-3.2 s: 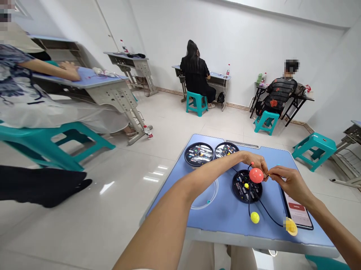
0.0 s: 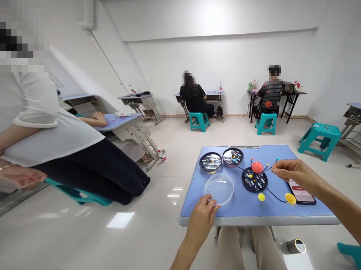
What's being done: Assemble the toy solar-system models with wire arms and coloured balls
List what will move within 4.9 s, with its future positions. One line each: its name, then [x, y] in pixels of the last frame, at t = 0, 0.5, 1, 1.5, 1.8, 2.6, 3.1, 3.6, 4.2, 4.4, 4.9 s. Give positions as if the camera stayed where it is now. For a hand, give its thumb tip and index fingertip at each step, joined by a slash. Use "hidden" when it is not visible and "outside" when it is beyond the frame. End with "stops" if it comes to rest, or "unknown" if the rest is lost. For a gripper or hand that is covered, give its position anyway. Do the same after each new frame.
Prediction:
small teal planet ball: hidden [272, 174] [272, 174] [271, 174] [268, 174] [261, 174] stops
left hand: [216, 204]/[218, 204] [250, 188]/[254, 188] [257, 180]/[259, 179] [257, 179]/[260, 181] [255, 179]/[256, 178] [259, 173]/[258, 179] [259, 174]/[257, 179] [260, 179]/[256, 177] [261, 176]/[261, 175] [262, 176]/[261, 175] [265, 179]/[263, 174]
right hand: [273, 170]/[272, 176] [273, 173]/[270, 174] [273, 174]/[269, 174] [271, 172]/[269, 174] [266, 176]/[266, 176] [263, 174]/[262, 177] stops

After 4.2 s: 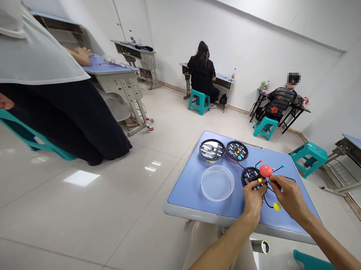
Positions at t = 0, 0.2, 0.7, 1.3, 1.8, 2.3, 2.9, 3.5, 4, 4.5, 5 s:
solar-system model with red sun and wire arms: [256, 178] [256, 178] [256, 179] [256, 177] [256, 177] [257, 178] [256, 178] [258, 180] [258, 181] [261, 181] [266, 181]
left hand: [270, 182]/[266, 181] [271, 183]/[266, 181] [269, 186]/[269, 180] [268, 183]/[268, 179] [267, 184]/[269, 178] [268, 184]/[271, 179] [267, 184]/[273, 183] [262, 189]/[265, 184] [247, 184]/[245, 180] [246, 182]/[247, 180] [248, 181]/[249, 176]
right hand: [271, 182]/[268, 183] [272, 182]/[268, 183] [273, 183]/[269, 182] [270, 182]/[270, 180] [270, 181]/[270, 179] [271, 181]/[271, 179] [271, 183]/[269, 184] [295, 187]/[295, 188] [283, 208]/[277, 215] [272, 194]/[265, 193] [277, 193]/[273, 193]

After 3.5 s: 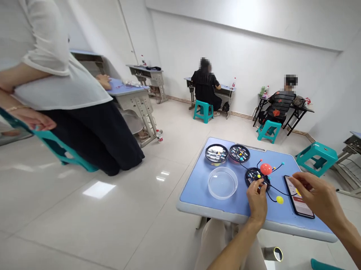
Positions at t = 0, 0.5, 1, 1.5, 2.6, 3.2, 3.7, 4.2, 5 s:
solar-system model with red sun and wire arms: [259, 178] [260, 180] [262, 180] [266, 178] [225, 182] [222, 182] [222, 182] [221, 183] [235, 183]
empty clear plastic tub: [223, 183] [223, 183] [223, 183] [223, 183] [223, 183] hidden hidden [218, 194] [232, 193]
left hand: [264, 186]/[266, 181] [249, 182]/[248, 180] [248, 181]/[249, 179] [250, 179]/[251, 175] [209, 186]/[208, 181] [207, 186]/[207, 181] [205, 185]/[205, 182] [205, 185]/[205, 181] [221, 182]/[220, 175]
right hand: [290, 180]/[292, 182] [284, 203]/[280, 210] [274, 191]/[267, 191] [277, 188]/[274, 190] [243, 191]/[239, 190] [241, 183]/[237, 183] [235, 181]/[236, 182] [235, 180]/[238, 181] [246, 177]/[249, 180]

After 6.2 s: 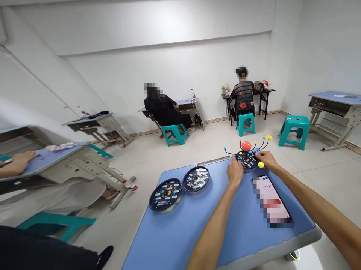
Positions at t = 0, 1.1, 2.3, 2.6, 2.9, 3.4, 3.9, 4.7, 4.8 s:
black printed round base lid: [196, 179] [193, 183] [188, 220] [190, 210] [211, 189] [215, 201] [214, 207] [212, 212] [210, 210]
clear tub of coloured model parts: [197, 190] [193, 194] [189, 235] [193, 230] [196, 224] [184, 241] [179, 244] [172, 250] [171, 252]
left hand: [237, 162]/[234, 156] [180, 260]/outside [160, 249]/[175, 227] [178, 234]/[175, 221] [175, 239]/[177, 220] [157, 257]/[161, 238] [154, 259]/[158, 241] [142, 267]/[149, 248] [142, 268]/[148, 249]
right hand: [253, 155]/[257, 158] [191, 204]/[188, 176] [178, 253]/[186, 207] [179, 240]/[188, 196] [203, 210]/[209, 180] [210, 219]/[213, 190] [211, 228]/[212, 196] [209, 234]/[210, 198] [210, 229]/[210, 197]

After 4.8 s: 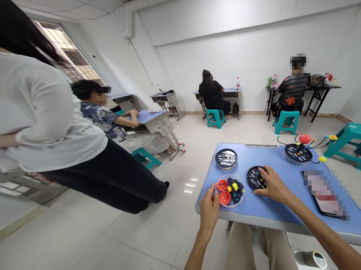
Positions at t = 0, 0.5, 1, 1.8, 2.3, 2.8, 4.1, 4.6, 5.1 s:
black plastic centre rod: hidden hidden [243, 180] [254, 199] [252, 204] [250, 204] [261, 197] [262, 173] [261, 171]
left hand: [217, 190]/[217, 183] [217, 191]/[218, 183] [222, 198]/[221, 188] [248, 215]/[249, 204] [248, 219]/[248, 210] unknown
right hand: [257, 190]/[258, 169] [238, 193]/[239, 198] [243, 190]/[248, 195] [251, 210]/[253, 215] [250, 213]/[251, 224] [262, 202]/[254, 199] [261, 197]/[260, 198] [261, 170]/[262, 171] [261, 171]/[260, 172]

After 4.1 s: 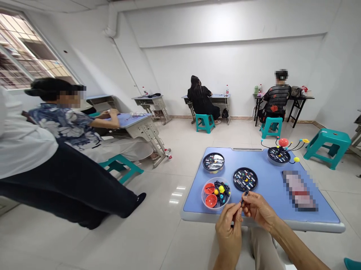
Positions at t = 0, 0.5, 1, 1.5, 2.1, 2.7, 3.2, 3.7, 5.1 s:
black plastic centre rod: [244, 197] [247, 175] [246, 174] [246, 173] [246, 173] [250, 172] [245, 172] [245, 173] [249, 168]
left hand: [239, 210]/[243, 204] [246, 198]/[242, 187] [250, 188]/[237, 174] [249, 187]/[238, 174] [249, 186]/[237, 174] [250, 187]/[237, 174] [250, 187]/[237, 175] [250, 187]/[237, 175] [249, 184]/[237, 172]
right hand: [243, 197]/[244, 199] [246, 172]/[247, 173] [246, 173]/[245, 174] [246, 173]/[246, 177] [246, 176]/[245, 178] [249, 171]/[250, 174] [246, 172]/[245, 175] [245, 172]/[244, 176] [252, 174]/[253, 177]

